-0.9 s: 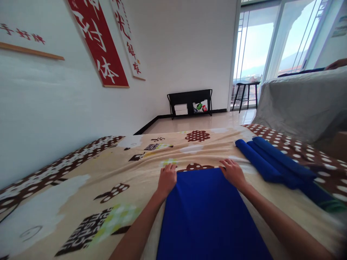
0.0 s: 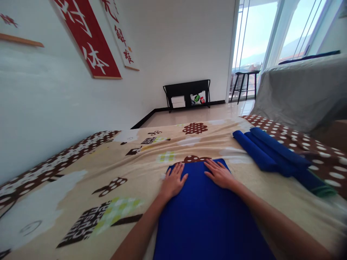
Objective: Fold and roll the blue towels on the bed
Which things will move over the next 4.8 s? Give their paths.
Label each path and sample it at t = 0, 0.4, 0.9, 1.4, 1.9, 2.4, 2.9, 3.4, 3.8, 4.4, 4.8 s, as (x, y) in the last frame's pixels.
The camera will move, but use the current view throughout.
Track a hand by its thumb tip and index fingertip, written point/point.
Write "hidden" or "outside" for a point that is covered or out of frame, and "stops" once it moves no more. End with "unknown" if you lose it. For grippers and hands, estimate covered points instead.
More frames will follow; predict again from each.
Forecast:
blue towel: (203, 206) (204, 209) (205, 211) (206, 216) (205, 220) (206, 217) (206, 218) (204, 211) (206, 215) (205, 212) (205, 212)
left hand: (188, 175)/(186, 165) (185, 173)/(182, 163) (185, 176)/(181, 166) (177, 213)/(179, 195) outside/(169, 246) outside outside outside/(156, 258) outside outside outside
right hand: (204, 173)/(203, 163) (210, 171)/(210, 160) (215, 171)/(216, 161) (227, 204)/(226, 184) outside/(261, 240) outside outside (278, 259)/(267, 250) unknown

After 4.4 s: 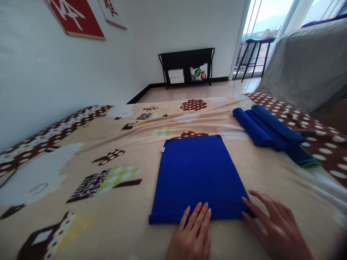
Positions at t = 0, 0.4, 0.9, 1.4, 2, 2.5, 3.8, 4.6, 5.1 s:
blue towel: (197, 179) (198, 179) (198, 178) (196, 173) (197, 171) (196, 172) (195, 164) stops
left hand: (207, 233)/(213, 212) (166, 235)/(179, 219) (149, 220)/(156, 214) (165, 208)/(169, 199) (182, 213)/(188, 195) (182, 202)/(185, 183) (172, 191)/(175, 177) (183, 192)/(191, 177) (160, 186)/(169, 178)
right hand: (244, 217)/(239, 204) (241, 240)/(230, 215) (255, 216)/(248, 209) (240, 202)/(233, 194) (222, 214)/(213, 194) (220, 203)/(215, 181) (221, 193)/(215, 174) (219, 193)/(209, 177) (234, 182)/(224, 177)

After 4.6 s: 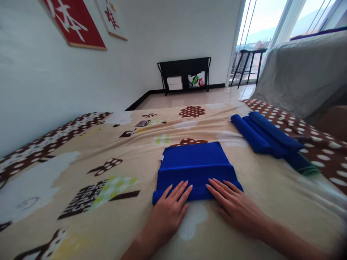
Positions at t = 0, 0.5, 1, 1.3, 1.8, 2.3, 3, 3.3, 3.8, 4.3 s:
blue towel: (195, 173) (195, 172) (196, 183) (196, 181) (196, 181) (195, 183) (197, 183) (195, 181) (195, 179) (194, 188)
left hand: (184, 206)/(192, 189) (159, 199)/(169, 190) (163, 210)/(173, 196) (173, 208)/(178, 191) (170, 201)/(174, 186) (165, 161)/(165, 160) (190, 174)/(193, 160) (164, 169)/(169, 159) (157, 210)/(168, 197) (161, 211)/(170, 197)
right hand: (221, 206)/(210, 189) (235, 192)/(226, 188) (233, 201)/(221, 193) (225, 207)/(218, 187) (225, 199)/(219, 180) (220, 153)/(221, 155) (199, 170)/(195, 156) (222, 161)/(218, 151) (242, 197)/(228, 190) (230, 201)/(220, 193)

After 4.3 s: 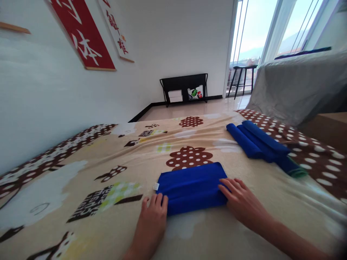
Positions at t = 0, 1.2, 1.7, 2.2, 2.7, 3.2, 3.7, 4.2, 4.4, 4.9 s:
blue towel: (192, 189) (194, 186) (193, 185) (193, 193) (193, 191) (191, 188) (191, 184) (198, 184) (206, 179) (212, 197)
left hand: (162, 210)/(171, 198) (178, 185)/(176, 172) (161, 212)/(170, 196) (164, 209)/(172, 197) (167, 218)/(174, 197) (179, 195)/(184, 185) (175, 198)/(175, 181) (174, 199)/(173, 186) (186, 215)/(185, 193) (221, 237)/(214, 215)
right hand: (225, 200)/(215, 193) (208, 177)/(207, 166) (234, 198)/(221, 187) (228, 200)/(217, 191) (231, 206)/(216, 191) (209, 188)/(202, 182) (216, 188)/(210, 175) (222, 182)/(217, 172) (225, 168)/(219, 152) (189, 193)/(200, 163)

